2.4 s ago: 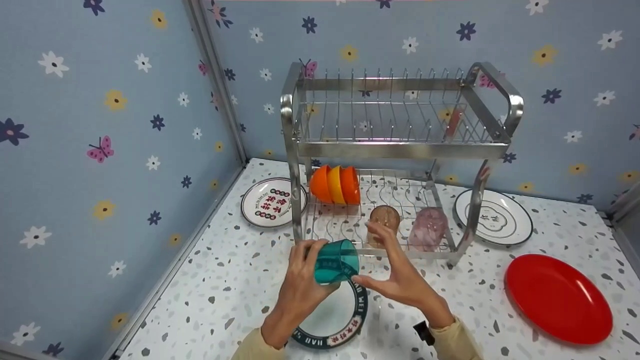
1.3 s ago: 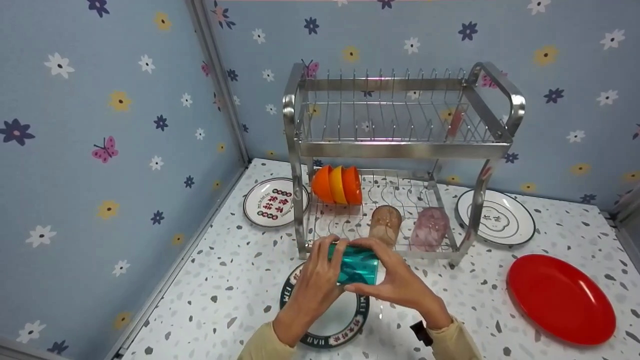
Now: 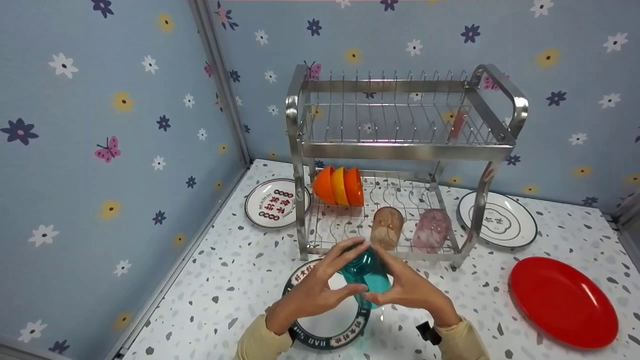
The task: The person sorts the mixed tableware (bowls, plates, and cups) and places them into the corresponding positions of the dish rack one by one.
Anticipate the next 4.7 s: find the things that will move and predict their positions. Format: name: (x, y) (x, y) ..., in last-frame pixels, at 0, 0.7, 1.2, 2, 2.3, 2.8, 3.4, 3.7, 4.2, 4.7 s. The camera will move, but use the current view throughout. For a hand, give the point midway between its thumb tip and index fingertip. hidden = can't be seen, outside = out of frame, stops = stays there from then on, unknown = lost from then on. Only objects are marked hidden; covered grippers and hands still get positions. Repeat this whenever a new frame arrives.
teal transparent cup: (365, 272) (363, 264) (356, 254) (350, 232) (347, 227) (344, 223) stops
left hand: (358, 261) (367, 258) (356, 247) (315, 244) (301, 246) (282, 255) (288, 271) (289, 275) (284, 279) (281, 279)
right hand: (358, 258) (350, 257) (344, 247) (340, 227) (337, 222) (333, 217) (333, 216) (332, 218) (332, 218) (336, 213)

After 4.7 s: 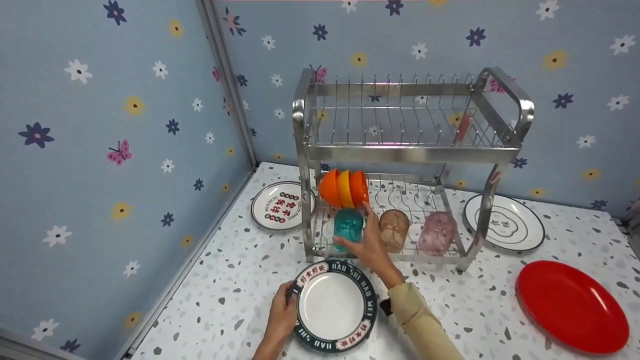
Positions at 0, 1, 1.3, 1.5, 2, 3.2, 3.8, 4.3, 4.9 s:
white plate with dark green lettered rim: (332, 306) (333, 301) (335, 297) (335, 292) (333, 279) (353, 263) (369, 248) (395, 227) (435, 200)
left hand: (287, 280) (289, 269) (289, 264) (287, 259) (282, 249) (302, 228) (289, 205) (301, 200) (308, 209)
right hand: (341, 215) (339, 212) (342, 217) (344, 223) (351, 237) (376, 241) (397, 232) (428, 220) (471, 204)

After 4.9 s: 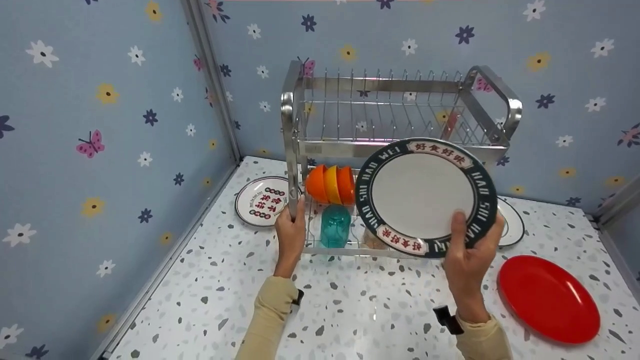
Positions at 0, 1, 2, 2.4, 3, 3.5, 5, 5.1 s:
white plate with dark green lettered rim: (425, 198) (531, 157) (581, 120) (584, 110) (544, 78) (515, 75) (479, 84) (481, 84)
right hand: (460, 202) (563, 185) (614, 163) (614, 149) (570, 101) (543, 85) (498, 81) (500, 83)

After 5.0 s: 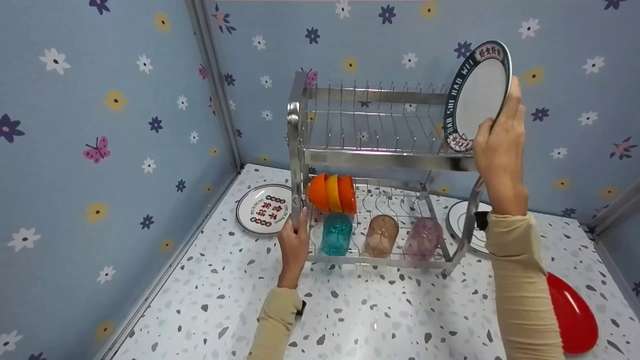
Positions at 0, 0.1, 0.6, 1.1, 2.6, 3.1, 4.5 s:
white plate with red Chinese characters: (268, 210) (268, 210) (268, 210) (268, 210) (270, 210) (265, 210) (252, 213)
left hand: (298, 217) (298, 216) (298, 217) (287, 218) (241, 222) (232, 218) (216, 225)
right hand: (497, 94) (499, 97) (507, 102) (497, 112) (482, 166) (468, 176) (460, 186)

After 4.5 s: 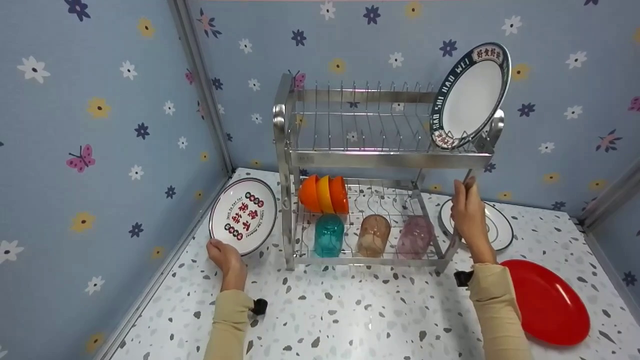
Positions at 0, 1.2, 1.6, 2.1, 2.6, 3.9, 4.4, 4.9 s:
white plate with red Chinese characters: (243, 217) (243, 232) (255, 236) (277, 241) (306, 246) (363, 262) (368, 257) (382, 246)
left hand: (207, 231) (204, 238) (212, 236) (231, 235) (256, 228) (317, 224) (318, 218) (295, 206)
right hand: (450, 184) (450, 185) (450, 188) (454, 199) (446, 213) (386, 244) (394, 241) (408, 236)

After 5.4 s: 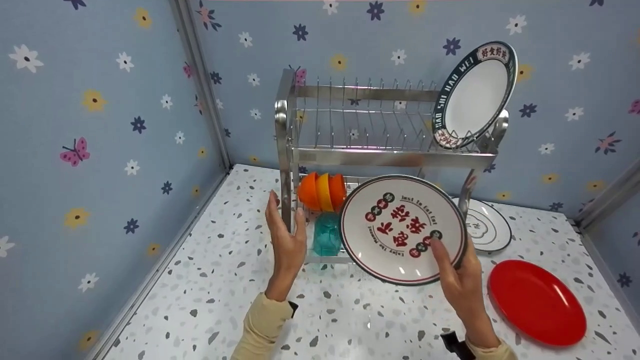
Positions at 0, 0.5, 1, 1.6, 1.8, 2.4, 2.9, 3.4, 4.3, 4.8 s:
white plate with red Chinese characters: (403, 229) (431, 212) (455, 199) (481, 186) (492, 183) (530, 170) (551, 157) (547, 129) (487, 83) (467, 88)
left hand: (281, 196) (284, 197) (287, 197) (289, 207) stops
right hand: (431, 227) (459, 216) (483, 209) (508, 203) (521, 199) (553, 194) (567, 188) (561, 159) (507, 93) (490, 84)

